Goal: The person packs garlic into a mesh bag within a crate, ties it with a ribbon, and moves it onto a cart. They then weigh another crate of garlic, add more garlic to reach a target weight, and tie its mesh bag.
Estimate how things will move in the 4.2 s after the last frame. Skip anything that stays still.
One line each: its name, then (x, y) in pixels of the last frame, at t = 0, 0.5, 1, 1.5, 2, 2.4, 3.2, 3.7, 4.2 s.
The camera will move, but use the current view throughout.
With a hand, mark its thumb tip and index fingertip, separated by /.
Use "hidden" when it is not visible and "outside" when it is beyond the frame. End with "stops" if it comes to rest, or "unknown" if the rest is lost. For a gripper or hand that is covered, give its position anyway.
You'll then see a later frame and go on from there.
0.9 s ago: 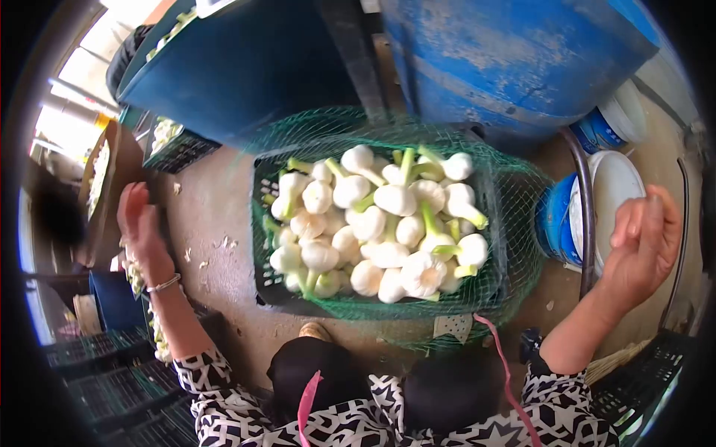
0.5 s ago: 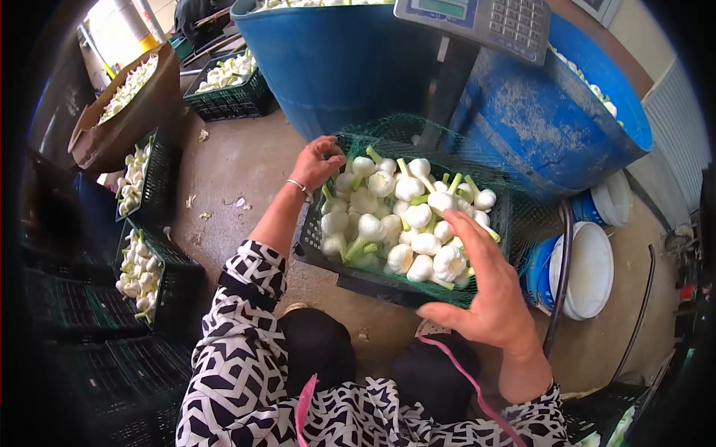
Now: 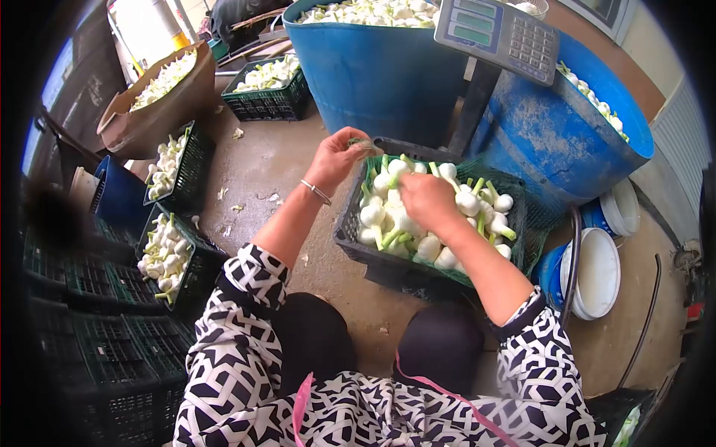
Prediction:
green mesh bag: (439, 207) (457, 218) (459, 208) (469, 210) (462, 206) (468, 201) (462, 205) (476, 200) (477, 209)
left hand: (373, 145)/(376, 144) (443, 154)/(444, 161) (441, 174)/(446, 179) (452, 194)/(458, 188) (437, 179)/(448, 183) (455, 162)/(465, 161) (448, 166)/(460, 172) (458, 161)/(462, 174) (475, 194)/(468, 176)
right hand: (395, 196)/(400, 176) (445, 154)/(442, 161) (438, 208)/(450, 178) (457, 177)/(452, 164) (537, 180)/(536, 174) (552, 190)/(557, 174) (436, 196)/(432, 200) (496, 220)/(514, 173) (479, 164)/(476, 162)

